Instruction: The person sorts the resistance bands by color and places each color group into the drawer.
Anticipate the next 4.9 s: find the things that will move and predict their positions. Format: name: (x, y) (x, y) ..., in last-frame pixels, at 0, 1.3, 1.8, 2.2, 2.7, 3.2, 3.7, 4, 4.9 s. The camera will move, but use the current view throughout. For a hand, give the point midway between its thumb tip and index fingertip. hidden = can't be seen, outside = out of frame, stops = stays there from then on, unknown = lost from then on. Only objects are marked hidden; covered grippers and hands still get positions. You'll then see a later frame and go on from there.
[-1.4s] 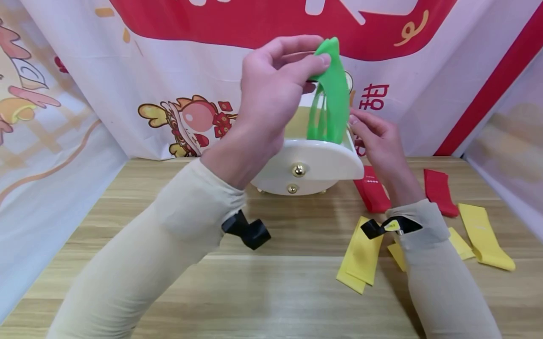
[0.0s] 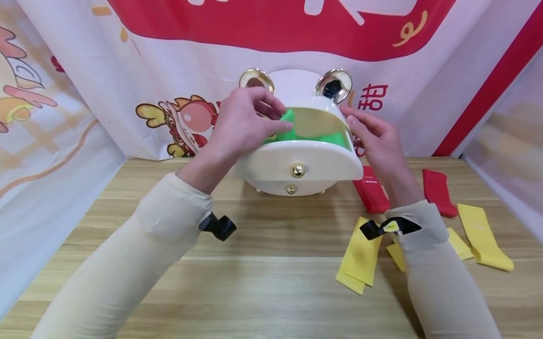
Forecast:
white arched drawer with gold knob: (298, 162) (298, 162) (297, 163) (297, 162) (296, 155) (296, 142) (295, 134) stops
left hand: (282, 118) (241, 137) (285, 168) (293, 171) (293, 164) (293, 150) (291, 140) stops

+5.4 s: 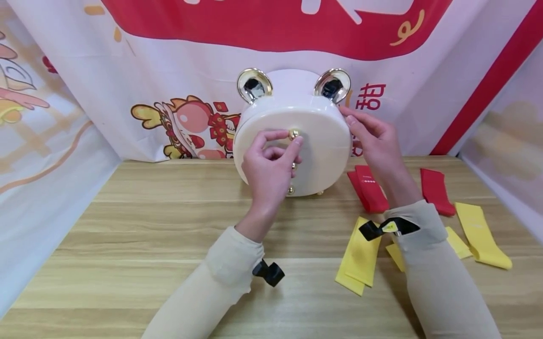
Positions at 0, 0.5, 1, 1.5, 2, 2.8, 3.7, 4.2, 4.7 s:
left hand: (289, 136) (284, 131) (258, 110) (249, 104) (254, 108) (255, 110) stops
right hand: (338, 111) (338, 112) (338, 111) (338, 111) (341, 108) (310, 126) (287, 163) (282, 166) (283, 165)

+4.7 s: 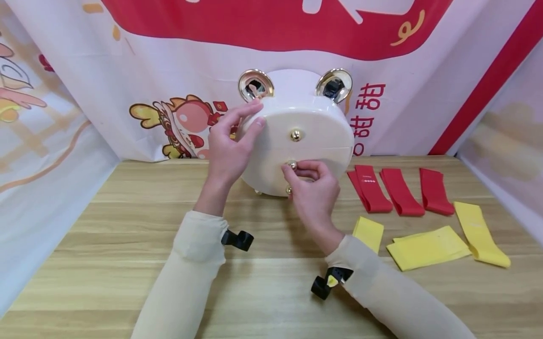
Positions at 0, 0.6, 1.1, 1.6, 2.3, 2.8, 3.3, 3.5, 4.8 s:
white rectangular drawer with gold knob: (293, 165) (293, 167) (295, 176) (296, 183) stops
right hand: (284, 165) (285, 170) (289, 179) (289, 189) (288, 196) (289, 198) (342, 168) (372, 149) (368, 200)

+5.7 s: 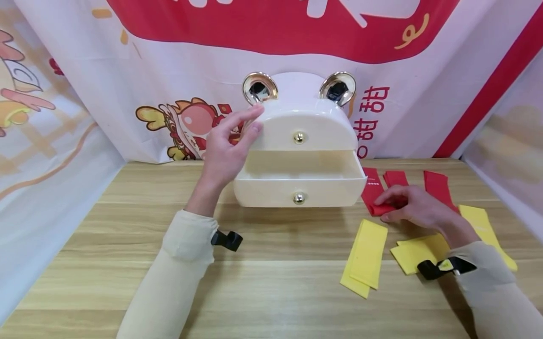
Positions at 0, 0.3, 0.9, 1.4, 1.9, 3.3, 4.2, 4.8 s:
red resistance band: (373, 192) (373, 191) (372, 186) (377, 181) (375, 192) (311, 129) (281, 128) (262, 151)
right hand: (369, 210) (369, 209) (372, 191) (376, 171) (380, 169) (319, 81) (284, 89) (266, 123)

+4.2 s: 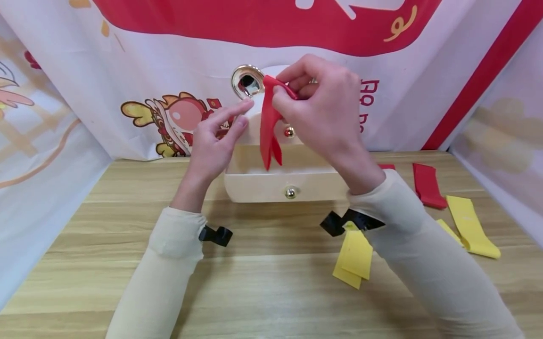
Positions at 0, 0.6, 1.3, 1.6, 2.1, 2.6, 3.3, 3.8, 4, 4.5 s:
red resistance band: (270, 122) (251, 146) (288, 159) (298, 161) (308, 169) stops
red resistance band: (388, 168) (388, 168) (388, 168) (388, 168) (388, 168) (388, 168) (388, 168) (388, 168) (391, 187) (390, 187)
right hand: (273, 82) (255, 118) (283, 151) (294, 156) (316, 150) (362, 142) (398, 164) (393, 196) (393, 201) (391, 206)

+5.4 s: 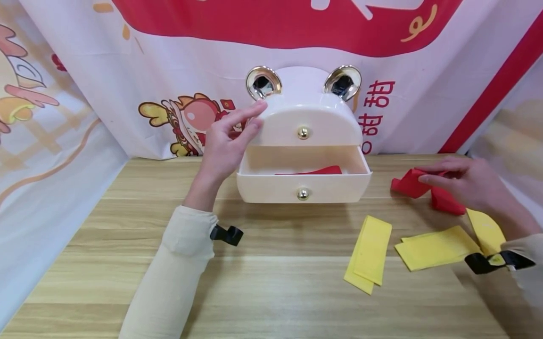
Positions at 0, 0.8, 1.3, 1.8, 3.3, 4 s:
red resistance band: (411, 184) (393, 187) (382, 197) (373, 185) (271, 143) (289, 161)
right hand: (412, 173) (402, 163) (395, 169) (382, 147) (269, 114) (290, 148)

